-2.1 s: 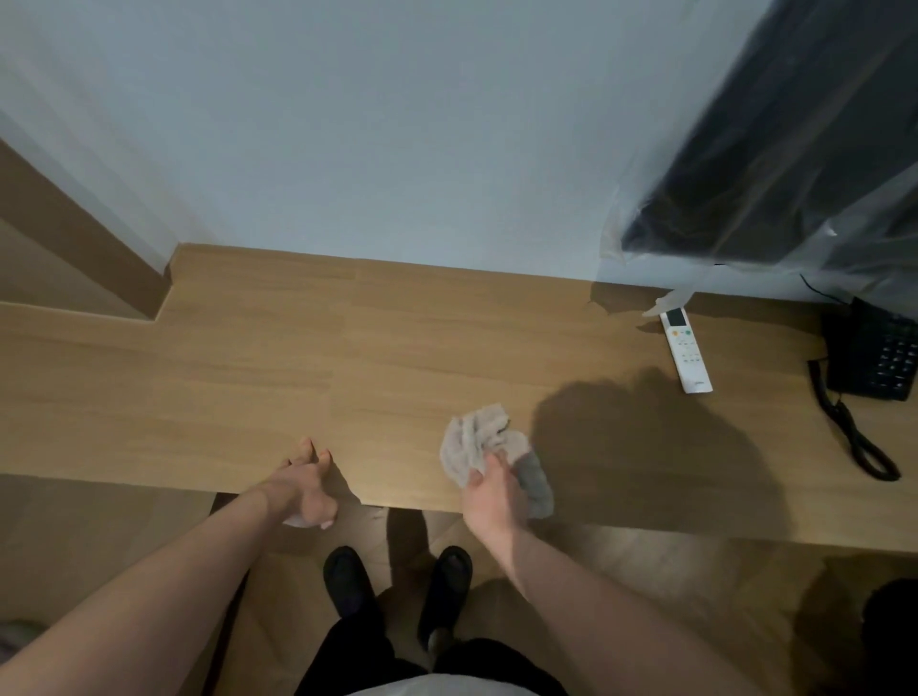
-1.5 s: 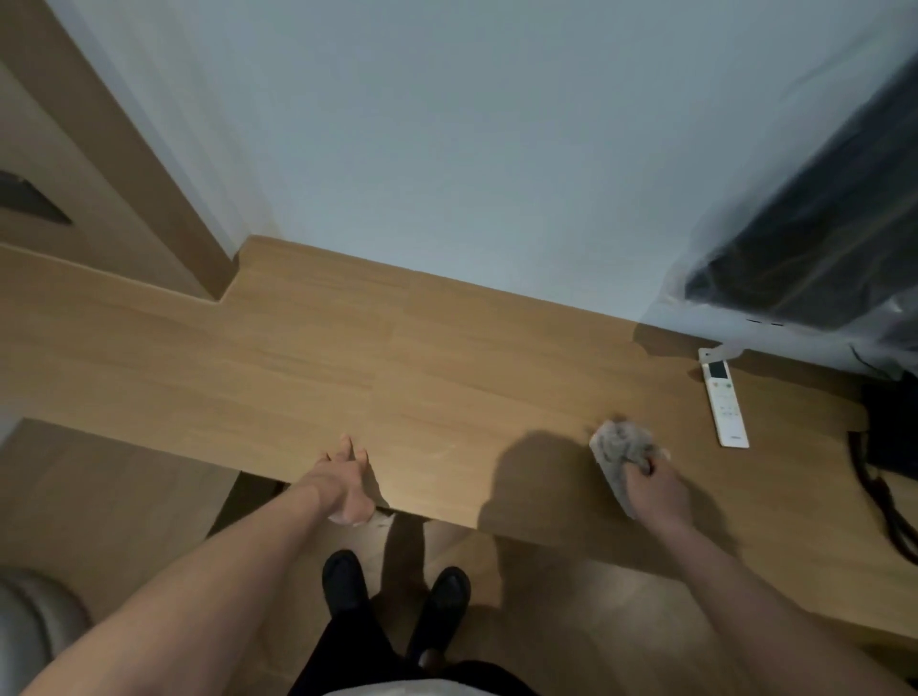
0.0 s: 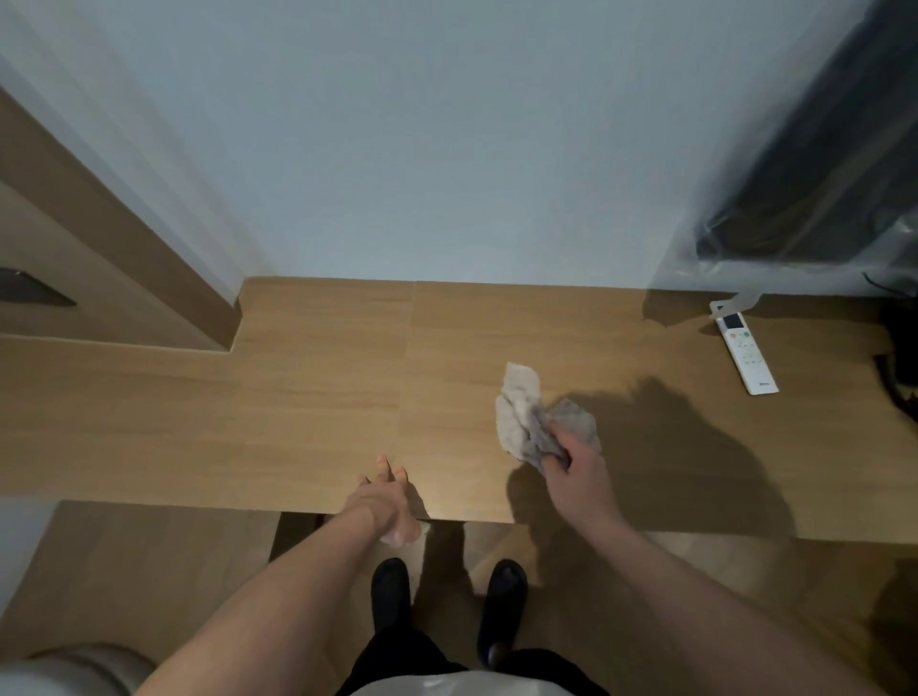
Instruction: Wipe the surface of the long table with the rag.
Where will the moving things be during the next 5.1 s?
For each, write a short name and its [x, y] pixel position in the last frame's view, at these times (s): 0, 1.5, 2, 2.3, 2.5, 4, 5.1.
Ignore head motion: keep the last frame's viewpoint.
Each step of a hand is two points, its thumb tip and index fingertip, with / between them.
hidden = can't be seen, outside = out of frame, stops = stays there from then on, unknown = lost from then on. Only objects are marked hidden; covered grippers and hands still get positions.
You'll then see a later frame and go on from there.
grey cloth rag: [539, 420] [317, 483] [509, 468] [360, 477] [273, 469] [318, 470] [238, 373]
left hand: [390, 532]/[399, 464] [244, 559]/[268, 528] [233, 558]/[237, 486] [251, 557]/[246, 485] [254, 526]/[238, 470] [307, 521]/[339, 475] [207, 402]/[220, 377]
right hand: [546, 451]/[547, 421] [318, 498]/[312, 489] [507, 482]/[522, 476] [322, 505]/[330, 491] [254, 509]/[269, 465] [428, 562]/[455, 513] [435, 561]/[455, 503]

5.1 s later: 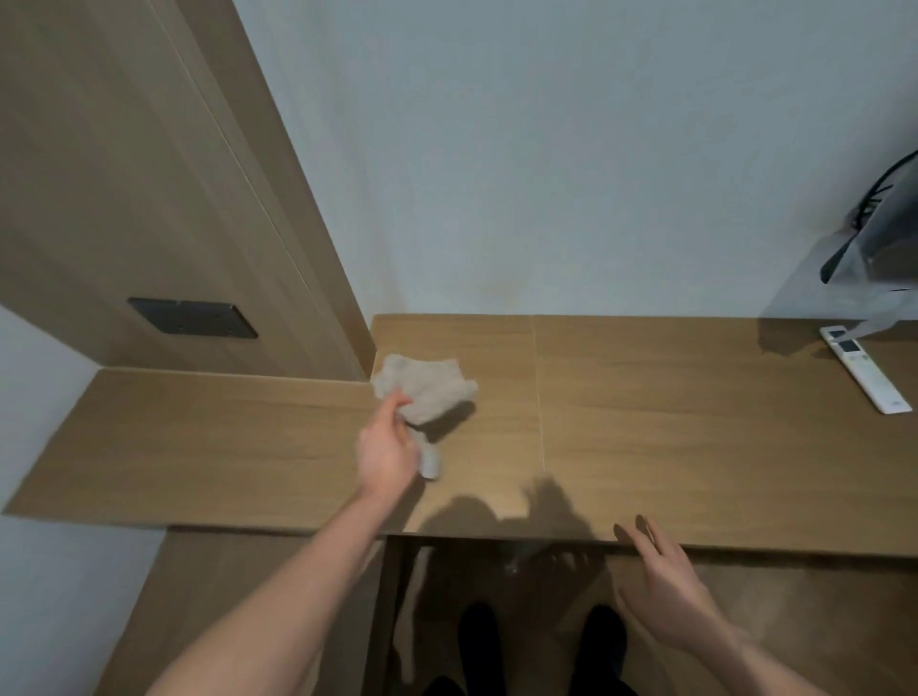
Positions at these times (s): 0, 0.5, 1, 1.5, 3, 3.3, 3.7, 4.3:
grey cloth rag: [423, 395] [473, 482] [517, 387] [631, 502] [680, 398] [774, 448] outside [917, 511]
left hand: [397, 422]/[407, 399] [487, 528]/[494, 505] [510, 409]/[512, 387] [636, 549]/[646, 518] [675, 415]/[676, 408] [813, 502]/[799, 479] outside outside
right hand: [622, 579]/[625, 522] [605, 594]/[609, 530] [689, 590]/[697, 540] [742, 564]/[747, 512] [902, 550]/[895, 506] outside outside outside

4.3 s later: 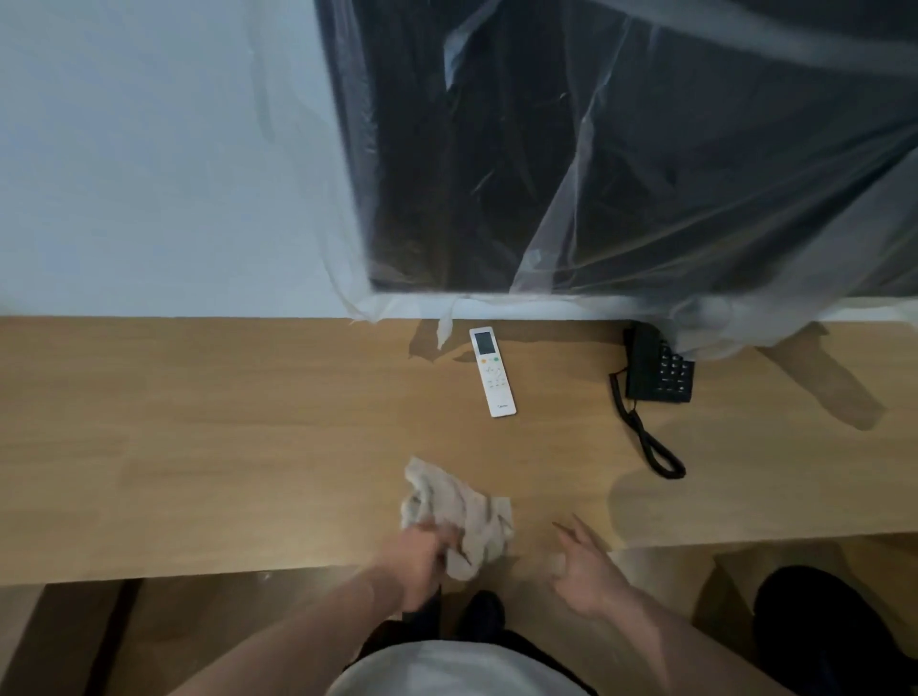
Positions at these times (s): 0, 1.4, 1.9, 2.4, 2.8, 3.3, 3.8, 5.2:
grey cloth rag: [458, 517] [325, 430] [423, 480] [38, 451] [208, 507] outside [329, 439] [71, 524]
left hand: [439, 557]/[457, 536] [342, 474]/[341, 449] [427, 552]/[427, 524] [61, 489]/[66, 468] [234, 554]/[244, 531] outside [316, 482]/[323, 463] [120, 567]/[110, 541]
right hand: [547, 571]/[555, 517] [560, 548]/[547, 493] [493, 558]/[490, 493] [425, 556]/[437, 485] [423, 556]/[438, 485] stops

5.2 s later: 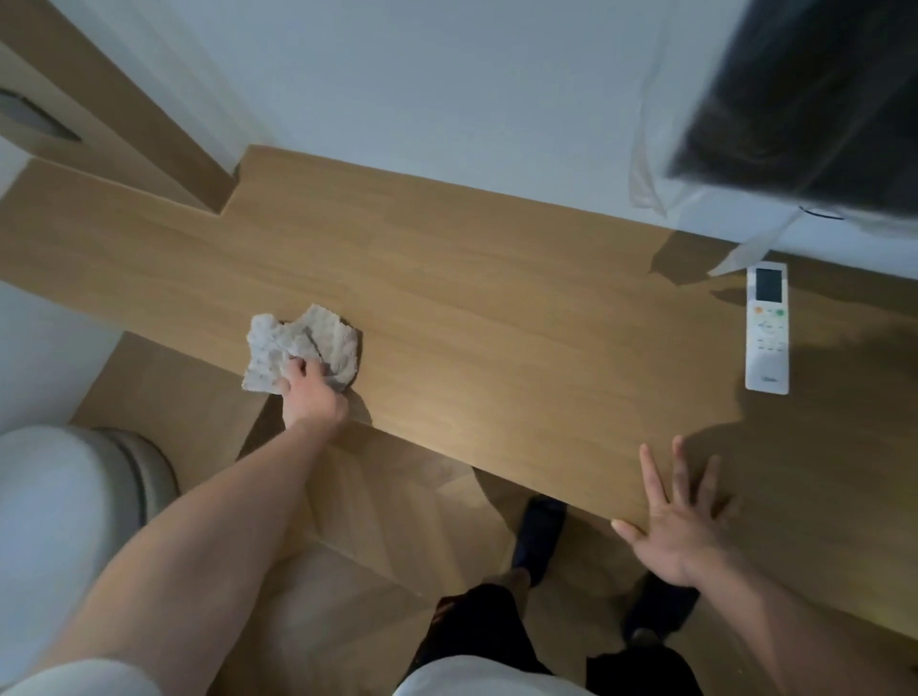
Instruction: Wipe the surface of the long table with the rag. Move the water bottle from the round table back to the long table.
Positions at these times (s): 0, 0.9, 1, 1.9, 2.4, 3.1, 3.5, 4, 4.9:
grey cloth rag: [301, 349] [761, 474] [797, 460] [900, 377] stops
left hand: [332, 401]/[327, 375] [754, 541]/[789, 533] [816, 524]/[843, 512] outside outside unknown
right hand: [614, 517]/[653, 447] [891, 627]/outside outside outside outside unknown

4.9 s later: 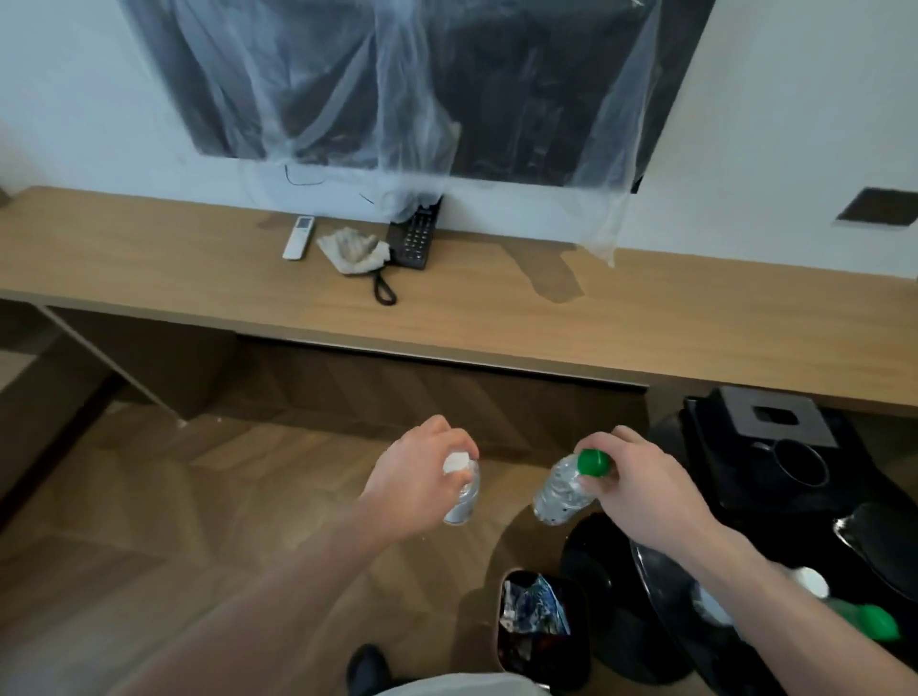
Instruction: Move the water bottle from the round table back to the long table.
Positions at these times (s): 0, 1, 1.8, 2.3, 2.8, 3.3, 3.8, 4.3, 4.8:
white-capped water bottle: [460, 489] [83, 399] outside outside outside outside outside [7, 154] [11, 155]
green-capped water bottle: [568, 487] [212, 370] [18, 278] outside [7, 192] [38, 181] [39, 163] [28, 153] [23, 156]
left hand: [472, 465]/[477, 455] [50, 354]/[48, 345] outside outside outside outside outside outside outside
right hand: [577, 475]/[572, 452] [169, 339]/[163, 322] outside outside outside [2, 151]/outside [10, 138]/[2, 124] [6, 127]/outside [0, 130]/outside

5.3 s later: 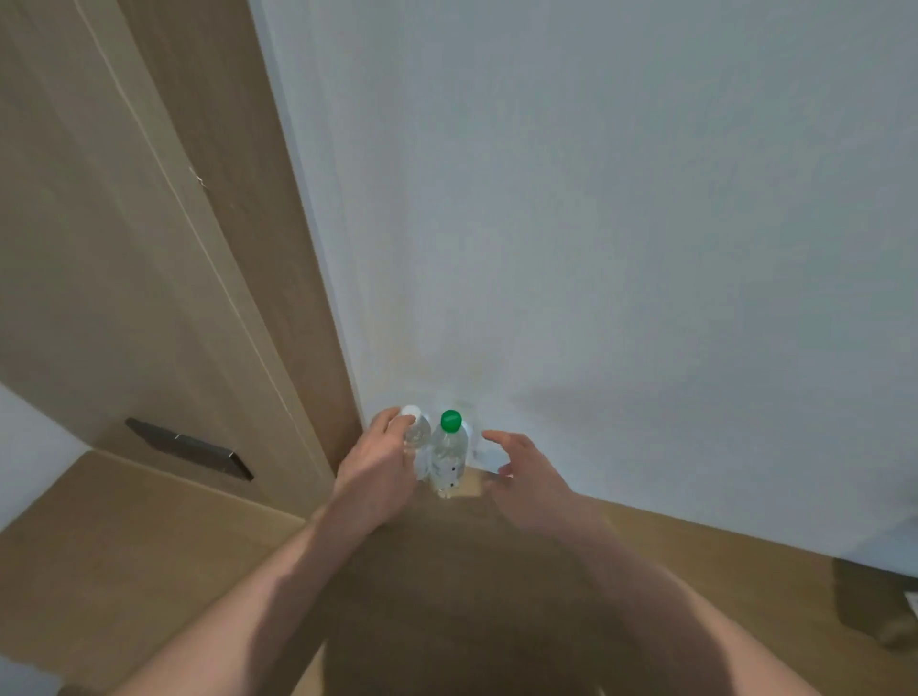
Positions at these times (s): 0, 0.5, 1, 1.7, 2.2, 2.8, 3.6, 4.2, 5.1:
left hand: [403, 454]/[410, 415] [506, 678]/[509, 606] outside unknown
right hand: [493, 479]/[484, 434] outside/[636, 631] outside unknown

